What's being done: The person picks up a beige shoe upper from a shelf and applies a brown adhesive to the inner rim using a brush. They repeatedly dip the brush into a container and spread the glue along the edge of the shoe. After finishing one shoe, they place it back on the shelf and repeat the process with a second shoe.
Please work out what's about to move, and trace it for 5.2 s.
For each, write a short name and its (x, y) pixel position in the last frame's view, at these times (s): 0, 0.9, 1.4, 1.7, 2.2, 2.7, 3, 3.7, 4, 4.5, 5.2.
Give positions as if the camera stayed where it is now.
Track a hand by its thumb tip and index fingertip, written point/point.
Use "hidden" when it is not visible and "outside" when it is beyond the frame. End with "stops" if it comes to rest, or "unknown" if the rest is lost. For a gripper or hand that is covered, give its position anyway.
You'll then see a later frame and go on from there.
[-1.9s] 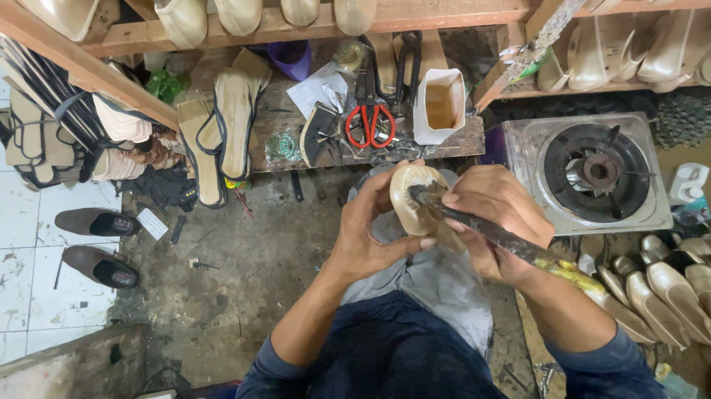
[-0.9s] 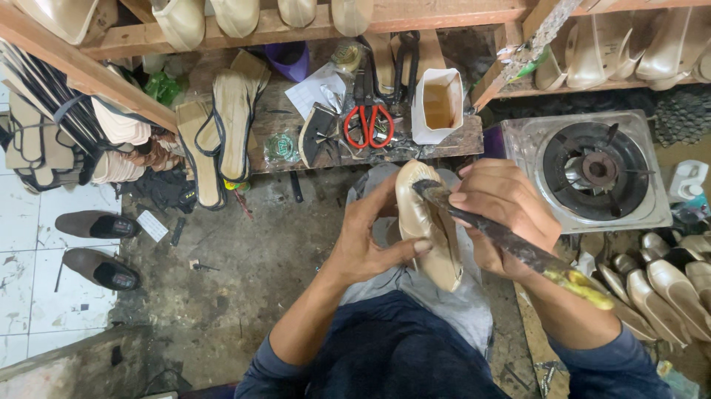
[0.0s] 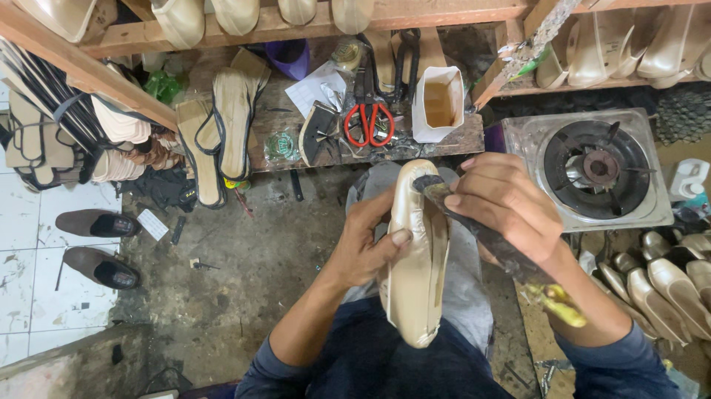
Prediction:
beige shoe upper: (416, 253) (408, 259) (406, 260) (405, 262) (402, 261) (401, 260) (402, 259) (402, 260) (401, 259) (402, 245) (412, 238)
glue brush with yellow-tipped handle: (498, 248) (490, 248) (491, 249) (486, 262) (476, 275) (465, 280) (490, 157) (522, 142) (477, 212) (492, 214) (525, 268)
left hand: (407, 235)/(416, 190) (402, 220)/(418, 192) (398, 217)/(417, 193) (392, 213)/(414, 192) (390, 209)/(413, 190) (389, 208)/(411, 188) (401, 221)/(418, 195) (404, 226)/(420, 191) (399, 220)/(419, 198) (390, 212)/(406, 181) (390, 246)/(413, 182)
right hand: (449, 209)/(454, 191) (449, 219)/(445, 193) (450, 220)/(447, 196) (450, 230)/(441, 206) (447, 236)/(436, 215) (448, 243)/(437, 222) (458, 196)/(453, 180) (466, 179)/(469, 159) (447, 201)/(451, 187) (462, 195)/(462, 181) (465, 234)/(475, 219)

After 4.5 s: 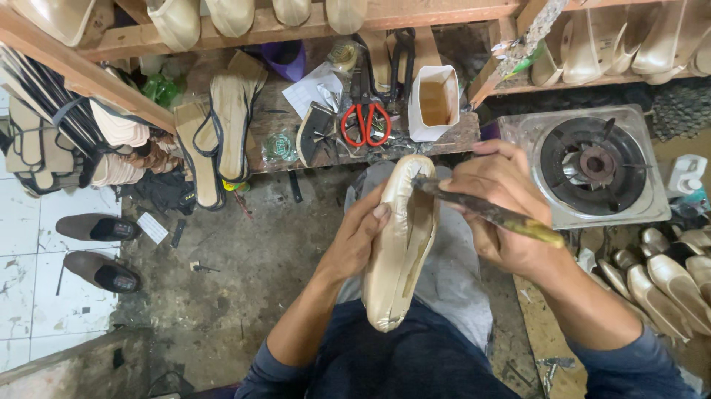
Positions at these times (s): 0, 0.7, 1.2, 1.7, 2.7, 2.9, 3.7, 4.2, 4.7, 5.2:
beige shoe upper: (400, 244) (409, 235) (384, 227) (379, 214) (394, 228) (393, 233) (391, 234) (393, 233) (393, 230) (390, 223)
glue brush with yellow-tipped handle: (487, 211) (519, 263) (555, 82) (438, 97) (480, 164) (488, 158) (476, 185) (480, 175) (478, 200) (470, 203)
left hand: (387, 210)/(403, 180) (387, 243)/(409, 180) (335, 174)/(376, 155) (347, 189)/(386, 185) (376, 205)/(381, 174) (377, 210)/(382, 178) (375, 209)/(381, 177) (373, 203)/(385, 176) (374, 202)/(382, 171) (370, 197)/(378, 169)
right hand: (457, 192)/(456, 178) (460, 230)/(469, 215) (501, 109)/(505, 99) (435, 113)/(443, 106) (443, 170)/(443, 155) (447, 164)/(449, 150) (440, 183)/(440, 167) (444, 175)/(442, 159) (446, 191)/(441, 177) (433, 196)/(434, 180)

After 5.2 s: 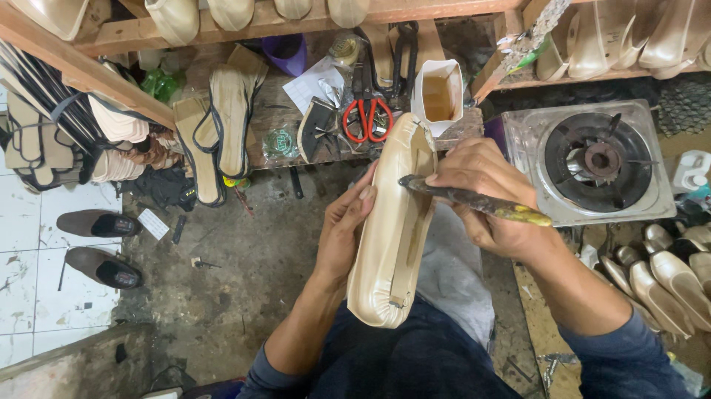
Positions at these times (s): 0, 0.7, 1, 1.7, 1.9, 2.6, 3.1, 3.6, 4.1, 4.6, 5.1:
beige shoe upper: (392, 221) (392, 210) (390, 204) (390, 195) (390, 194) (394, 209) (397, 218) (402, 228) (397, 222) (371, 223) (355, 211)
glue brush with yellow-tipped handle: (474, 201) (467, 222) (461, 248) (462, 307) (458, 280) (470, 160) (480, 133) (496, 95) (481, 197) (506, 99) (440, 89)
left hand: (373, 194)/(380, 165) (366, 189)/(372, 157) (361, 184)/(368, 152) (360, 176)/(365, 143) (360, 176)/(364, 143) (373, 186)/(380, 152) (379, 194)/(387, 161) (385, 205)/(394, 171) (371, 197)/(388, 163) (352, 205)/(375, 195) (329, 237)/(322, 195)
right hand: (436, 193)/(438, 177) (443, 211)/(437, 196) (440, 243)/(427, 216) (433, 274)/(417, 248) (436, 263)/(421, 238) (444, 203)/(440, 186) (452, 179)/(448, 168) (465, 139)/(462, 128) (449, 192)/(448, 175) (472, 125)/(470, 118) (439, 108)/(449, 101)

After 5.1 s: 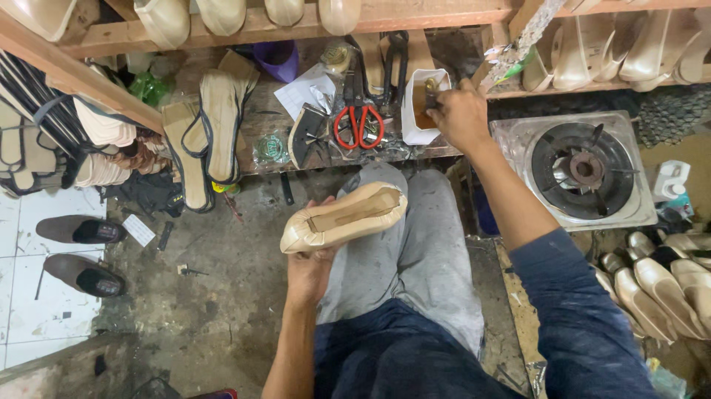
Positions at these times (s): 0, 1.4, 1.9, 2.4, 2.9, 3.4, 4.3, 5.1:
beige shoe upper: (345, 217) (405, 171) (406, 174) (405, 172) (405, 178) (408, 184) (411, 202) (406, 219)
glue brush with yellow-tipped handle: (430, 98) (521, 168) (515, 168) (507, 216) (518, 238) (514, 229) (510, 249) (523, 264)
left hand: (319, 243)/(313, 201) (403, 219)/(385, 195) (401, 222)/(389, 198) (399, 219)/(385, 195) (400, 217)/(383, 186) (404, 219)/(387, 185) (396, 225)/(389, 186) (404, 242)/(397, 188)
right hand: (430, 116)/(439, 110) (461, 193)/(462, 175) (462, 183)/(464, 168) (447, 225)/(451, 206) (454, 231)/(456, 213) (453, 222)/(456, 207) (453, 228)/(452, 215) (458, 241)/(454, 224)

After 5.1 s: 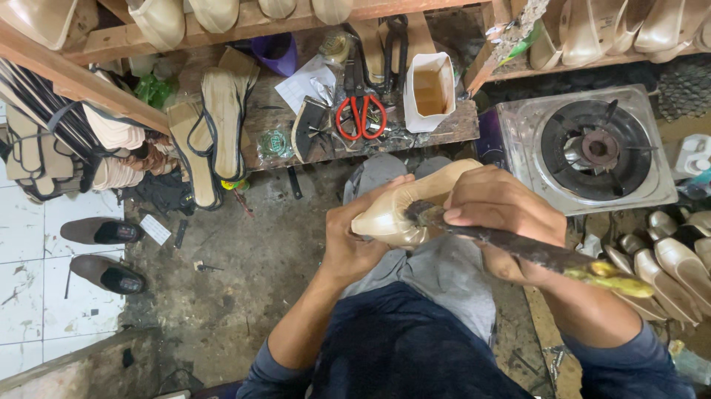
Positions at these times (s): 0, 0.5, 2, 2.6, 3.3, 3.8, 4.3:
beige shoe upper: (411, 208) (403, 213) (407, 231) (407, 236) (403, 237) (393, 230) (373, 220)
glue brush with yellow-tipped handle: (528, 250) (520, 254) (488, 246) (477, 256) (445, 265) (509, 115) (434, 89)
left hand: (410, 232)/(400, 178) (414, 239)/(406, 181) (375, 215)/(383, 182) (374, 208)/(384, 180) (372, 206)/(386, 186) (342, 179)/(385, 169) (343, 186)/(385, 176)
right hand: (462, 229)/(456, 212) (459, 219)/(456, 208) (440, 210)/(442, 184) (438, 227)/(436, 190) (437, 231)/(424, 206) (459, 147)/(457, 133) (436, 104)/(442, 91)

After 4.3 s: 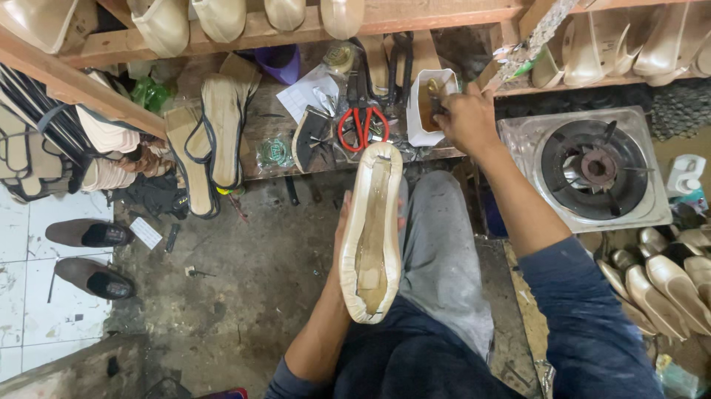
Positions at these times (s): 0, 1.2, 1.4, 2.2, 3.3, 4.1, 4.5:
beige shoe upper: (372, 233) (387, 244) (388, 247) (390, 250) (381, 236) (393, 248) (390, 250)
glue brush with yellow-tipped handle: (435, 102) (496, 202) (491, 213) (472, 243) (464, 101) (491, 185) (462, 215)
left hand: (343, 198)/(385, 189) (363, 212)/(363, 171) (362, 214)/(363, 173) (361, 215)/(369, 174) (349, 197)/(375, 175) (362, 210)/(375, 177) (358, 213)/(374, 178)
right hand: (437, 116)/(444, 104) (446, 185)/(454, 168) (441, 194)/(450, 181) (435, 219)/(441, 186) (457, 118)/(470, 112) (446, 179)/(449, 163) (440, 199)/(431, 179)

